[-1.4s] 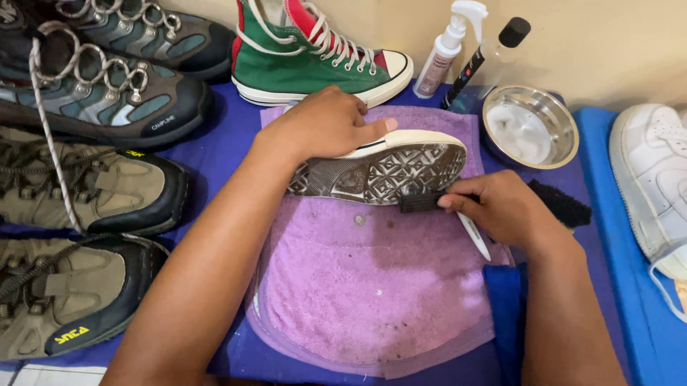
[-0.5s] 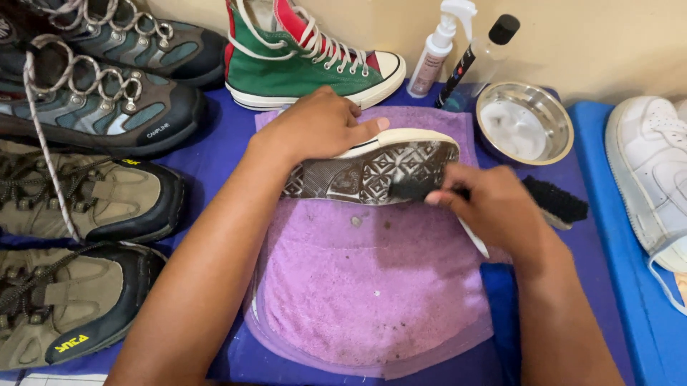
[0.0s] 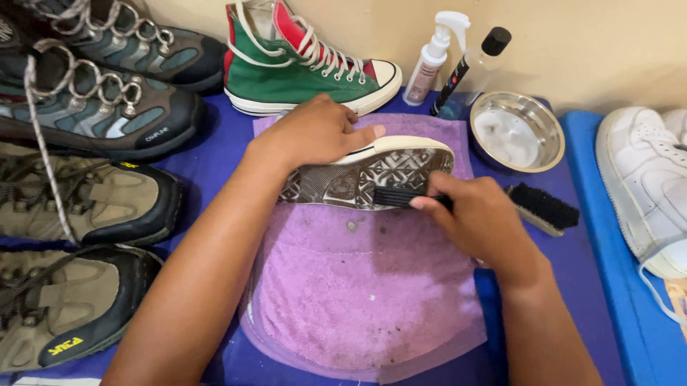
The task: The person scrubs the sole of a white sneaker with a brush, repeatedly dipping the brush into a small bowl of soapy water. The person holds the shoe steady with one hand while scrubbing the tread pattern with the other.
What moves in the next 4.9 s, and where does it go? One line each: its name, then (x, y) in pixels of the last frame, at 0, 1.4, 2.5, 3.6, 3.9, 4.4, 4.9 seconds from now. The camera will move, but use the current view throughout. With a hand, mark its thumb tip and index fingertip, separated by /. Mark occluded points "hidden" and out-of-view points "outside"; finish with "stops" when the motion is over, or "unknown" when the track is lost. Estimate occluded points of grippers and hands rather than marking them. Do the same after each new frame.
black long-handled scrub brush: (413, 198) (531, 135) (513, 149) (547, 144) (477, 170) (479, 157) (467, 177)
left hand: (377, 133)/(353, 144) (385, 130)/(333, 148) (384, 131)/(334, 148) (384, 131)/(343, 144) (383, 131)/(343, 147) (383, 130)/(350, 135) (383, 131)/(342, 146)
right hand: (413, 203)/(435, 202) (534, 154)/(548, 141) (532, 150)/(530, 145) (574, 145)/(586, 195) (491, 166)/(502, 189) (496, 149)/(494, 157) (479, 170)/(479, 176)

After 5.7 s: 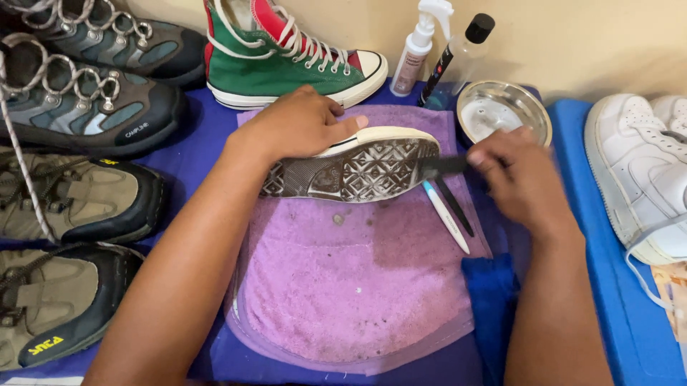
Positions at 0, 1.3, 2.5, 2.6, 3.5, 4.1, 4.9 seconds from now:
black long-handled scrub brush: (459, 164) (470, 158) (473, 148) (464, 157) (465, 178) (454, 174) (449, 184)
right hand: (472, 155)/(471, 162) (484, 149)/(482, 154) (490, 142)/(488, 153) (477, 153)/(474, 159) (478, 180)/(499, 210) (462, 177)/(473, 196) (460, 187)/(475, 206)

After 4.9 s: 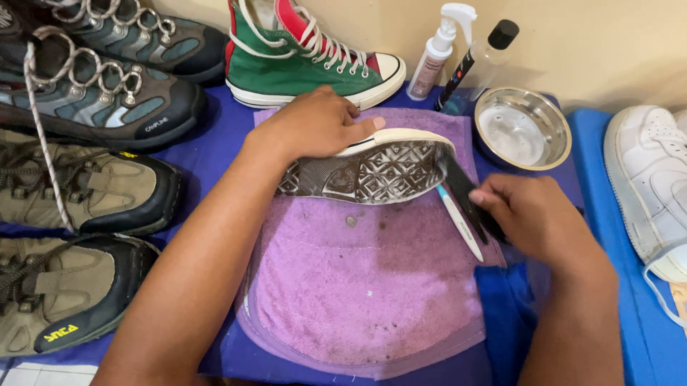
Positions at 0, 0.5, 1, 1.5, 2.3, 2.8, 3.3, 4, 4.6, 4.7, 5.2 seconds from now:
black long-handled scrub brush: (465, 190) (504, 175) (485, 171) (463, 189) (449, 165) (425, 193) (450, 162) (422, 199) (442, 167) (424, 196) (548, 133)
left hand: (383, 124)/(351, 132) (384, 125)/(341, 143) (385, 124)/(338, 144) (384, 125)/(340, 144) (384, 125)/(337, 145) (378, 129)/(356, 141) (377, 129)/(354, 143) (377, 129)/(354, 143) (377, 129)/(355, 142) (378, 129)/(356, 140) (384, 124)/(339, 142)
right hand: (477, 193)/(491, 213) (524, 169)/(519, 172) (501, 161)/(497, 161) (461, 199)/(472, 182) (452, 167)/(471, 162) (425, 193)/(439, 188) (452, 166)/(469, 160) (420, 201)/(435, 191) (445, 169)/(457, 161) (426, 190)/(436, 184) (552, 153)/(565, 139)

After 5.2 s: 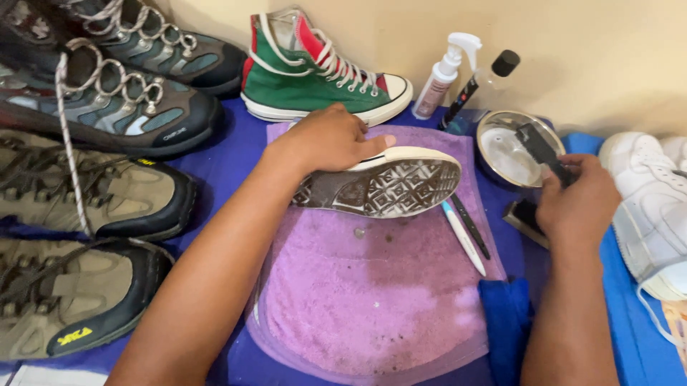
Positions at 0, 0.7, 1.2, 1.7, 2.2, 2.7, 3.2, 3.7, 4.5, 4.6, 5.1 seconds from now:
black long-handled scrub brush: (545, 154) (523, 165) (556, 153) (478, 176) (450, 178) (441, 167) (455, 175) (446, 179) (445, 172) (469, 170) (459, 171)
left hand: (394, 141)/(348, 156) (393, 141)/(346, 158) (393, 141)/(346, 157) (394, 140)/(346, 159) (395, 141)/(346, 160) (397, 141)/(347, 161) (394, 140)/(346, 158) (389, 146)/(363, 155) (388, 146)/(361, 157) (393, 139)/(346, 159) (387, 146)/(362, 156)
right hand: (548, 174)/(561, 161) (526, 169)/(535, 170) (571, 156)/(578, 163) (500, 179)/(505, 177) (465, 194)/(462, 173) (446, 186)/(454, 160) (468, 175)/(489, 165) (448, 175)/(481, 166) (450, 169)/(481, 158) (477, 167)/(501, 159) (461, 169)/(493, 158)

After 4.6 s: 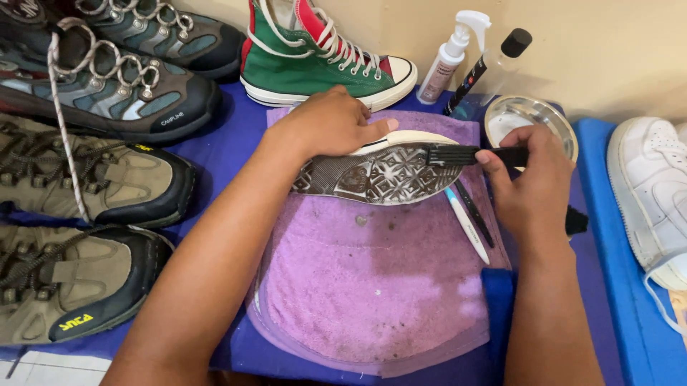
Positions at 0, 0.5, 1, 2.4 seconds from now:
black long-handled scrub brush: (474, 157) (464, 157) (452, 156) (406, 176)
left hand: (396, 124)/(348, 145) (390, 131)/(364, 142) stops
right hand: (483, 153)/(508, 144) (466, 155)/(500, 144) (454, 153)/(491, 140) (408, 173)/(439, 162)

